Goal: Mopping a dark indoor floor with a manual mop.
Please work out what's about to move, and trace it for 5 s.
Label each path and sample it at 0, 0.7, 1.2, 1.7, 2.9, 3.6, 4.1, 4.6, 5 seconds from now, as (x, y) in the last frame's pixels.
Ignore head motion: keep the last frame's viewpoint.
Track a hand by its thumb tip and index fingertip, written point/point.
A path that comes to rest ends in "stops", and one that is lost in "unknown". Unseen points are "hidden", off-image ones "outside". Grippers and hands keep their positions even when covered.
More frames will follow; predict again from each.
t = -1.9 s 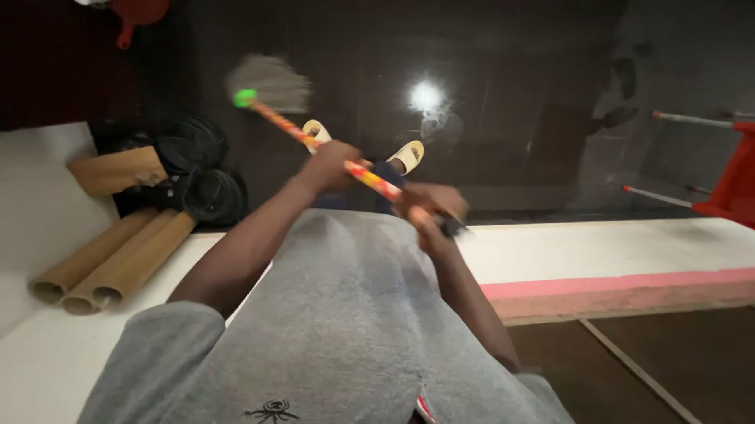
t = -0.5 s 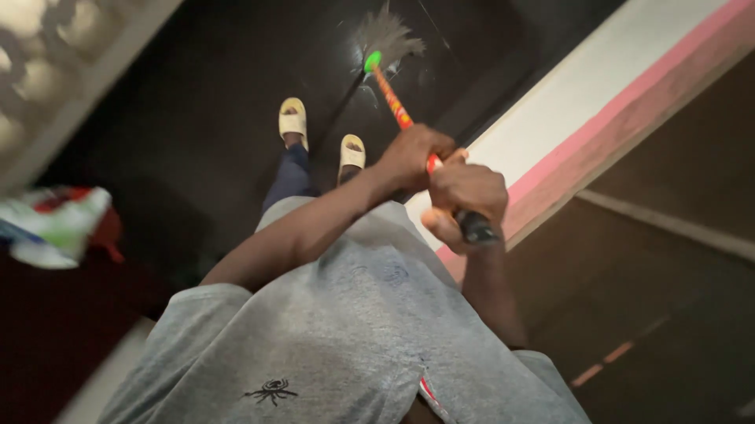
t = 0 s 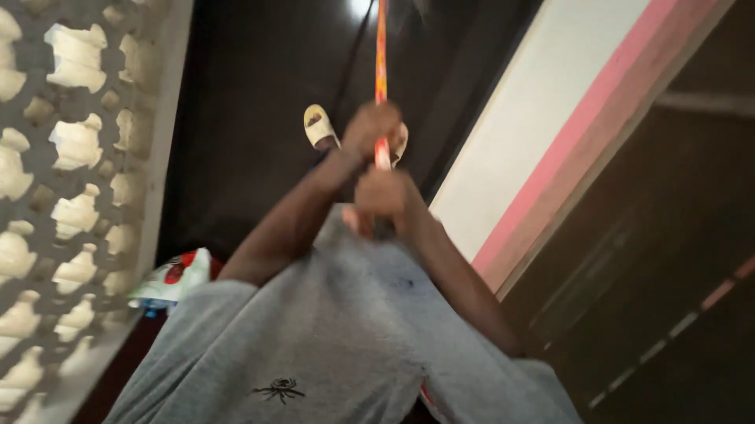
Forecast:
string mop with red-yellow patterned handle: (381, 82) (460, 67) (468, 122) (454, 114) (527, 41) (496, 211) (431, 302) (435, 332) (462, 266)
left hand: (403, 132)/(391, 136) (482, 160)/(449, 160) (476, 195)/(455, 183) (443, 168)/(434, 152) (483, 108)/(479, 103) (439, 250)/(439, 240) (388, 308)/(385, 303) (380, 328)/(381, 312) (403, 274)/(407, 257)
right hand: (351, 210)/(376, 220) (433, 203)/(479, 222) (463, 241)/(475, 263) (392, 195)/(407, 212) (450, 99)/(457, 118) (489, 215)/(487, 256) (427, 316)/(419, 327) (387, 391)/(378, 383) (408, 332)/(394, 327)

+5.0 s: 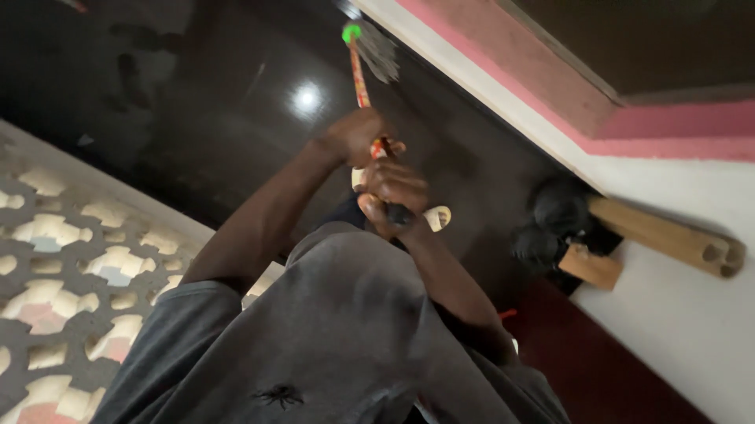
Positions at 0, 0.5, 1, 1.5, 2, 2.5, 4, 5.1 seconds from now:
string mop with red-yellow patterned handle: (362, 97) (304, 99) (452, 208) (540, 267) (426, 206) (273, 135) (492, 335) (271, 233)
left hand: (398, 155)/(384, 146) (352, 145)/(346, 143) (482, 263)/(475, 240) (510, 271)/(518, 272) (467, 257)/(449, 249) (330, 172)/(317, 177) (495, 377)/(486, 367) (319, 255)/(307, 246)
right hand: (360, 195)/(377, 202) (336, 191)/(353, 192) (479, 302)/(503, 309) (499, 287)/(509, 285) (455, 328)/(477, 329) (300, 228)/(323, 229) outside (291, 340)/(311, 336)

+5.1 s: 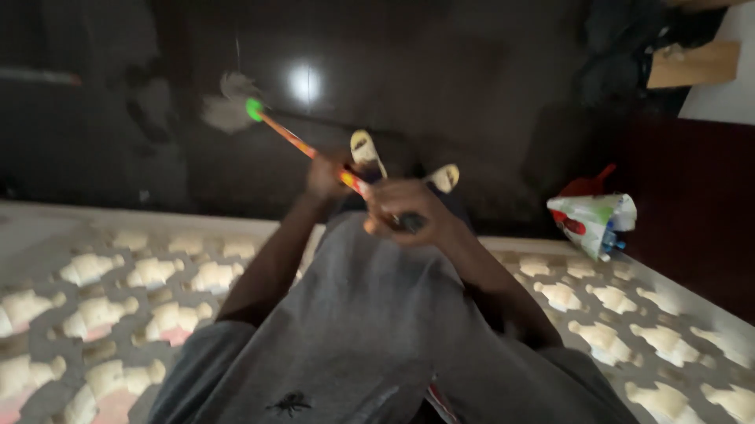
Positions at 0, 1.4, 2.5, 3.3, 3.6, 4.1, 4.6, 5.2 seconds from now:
string mop with red-yellow patterned handle: (304, 148) (423, 214) (473, 240) (339, 171) (346, 182) (258, 80) outside outside
left hand: (367, 168)/(352, 166) (468, 230)/(464, 220) (508, 258)/(481, 257) (388, 171)/(382, 175) (394, 169)/(386, 179) (325, 96)/(324, 100) (370, 18)/(357, 21) (388, 26)/(386, 2)
right hand: (367, 225)/(386, 216) (539, 298)/(536, 289) (462, 334)/(487, 345) (415, 254)/(421, 254) (419, 258)/(440, 253) (330, 155)/(349, 156) (345, 72)/(341, 65) (414, 49)/(412, 49)

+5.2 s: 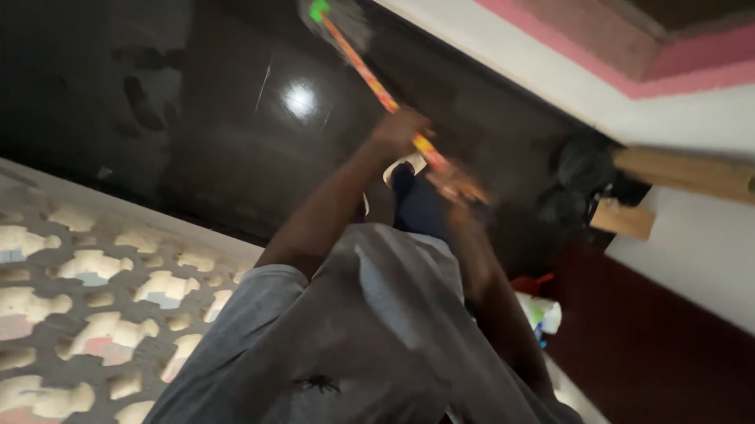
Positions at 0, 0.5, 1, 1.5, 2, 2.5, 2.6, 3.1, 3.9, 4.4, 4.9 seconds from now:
string mop with red-yellow patterned handle: (381, 94) (353, 74) (536, 120) (452, 69) (326, 16) (360, 13) (346, 5) outside (378, 107) (341, 62) outside
left hand: (425, 146)/(429, 128) (398, 122)/(395, 99) (559, 183)/(559, 173) (499, 121)/(505, 103) (389, 70)/(371, 74) (399, 55)/(404, 41) (395, 57)/(393, 58) outside/(296, 21) (409, 148)/(388, 158) (381, 131)/(372, 126) (258, 53)/(240, 59)
right hand: (452, 193)/(450, 191) (425, 174)/(419, 176) (662, 257)/(618, 238) (557, 155)/(556, 142) (381, 87)/(402, 94) (303, 32)/(317, 27) (290, 24)/(305, 18) (190, 27)/(237, 30) (317, 204)/(346, 206) (281, 123)/(315, 144) (145, 90)/(187, 97)

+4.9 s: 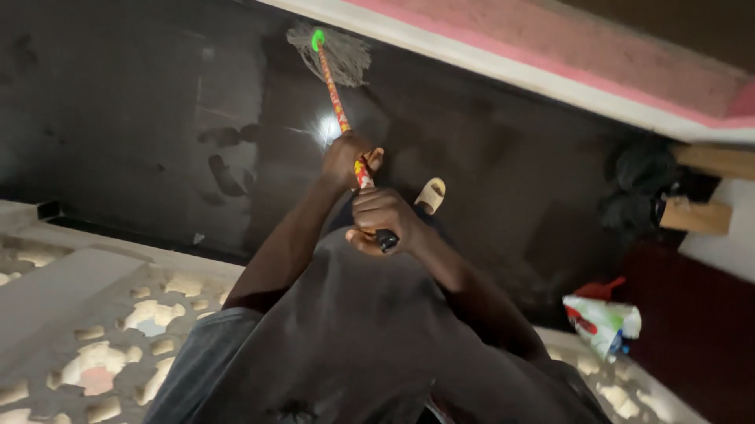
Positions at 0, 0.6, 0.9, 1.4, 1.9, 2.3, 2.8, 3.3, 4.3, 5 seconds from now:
string mop with red-yellow patterned handle: (339, 112) (509, 146) (575, 181) (519, 164) (471, 126) (654, 137) (666, 191) (724, 219) (744, 270) (673, 254)
left hand: (380, 153)/(364, 159) (503, 181)/(482, 186) (552, 203)/(532, 212) (501, 210)/(482, 201) (451, 183)/(451, 174) (581, 201)/(577, 189) (600, 218)/(599, 212) (615, 263)/(611, 246) (669, 285)/(651, 268) (578, 248)/(576, 239)
right hand: (348, 230)/(379, 229) (450, 241)/(469, 248) (523, 233)/(537, 253) (545, 271)/(564, 277) (532, 212)/(535, 214) (712, 223)/(703, 247) (613, 222)/(611, 233) outside (754, 303)/(739, 327) (749, 303)/(718, 326)

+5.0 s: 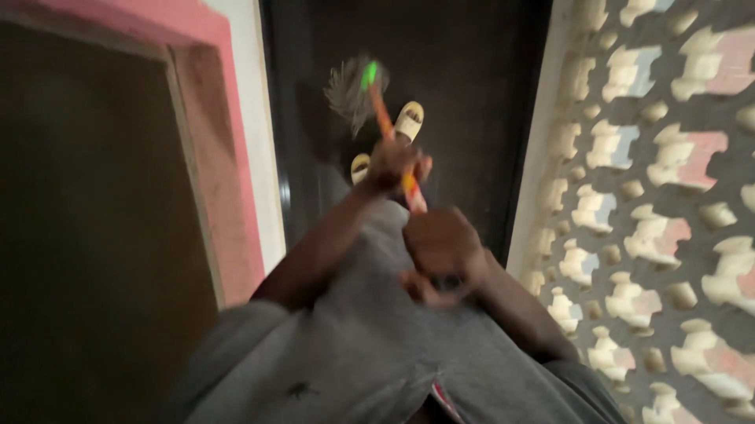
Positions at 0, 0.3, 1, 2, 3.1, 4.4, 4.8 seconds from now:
string mop with red-yellow patterned handle: (386, 126) (385, 95) (411, 253) (462, 303) (468, 147) (573, 108) (636, 154)
left hand: (411, 146)/(401, 151) (408, 124)/(398, 128) (453, 269)/(425, 271) (477, 344)/(459, 321) (470, 190)/(456, 190) (566, 141)/(557, 142) (607, 196)/(590, 194)
right hand: (407, 265)/(441, 272) (366, 196)/(381, 207) (402, 405)/(433, 390) outside/(476, 411) (435, 243)/(443, 252) (578, 184)/(578, 198) (650, 237)/(666, 257)

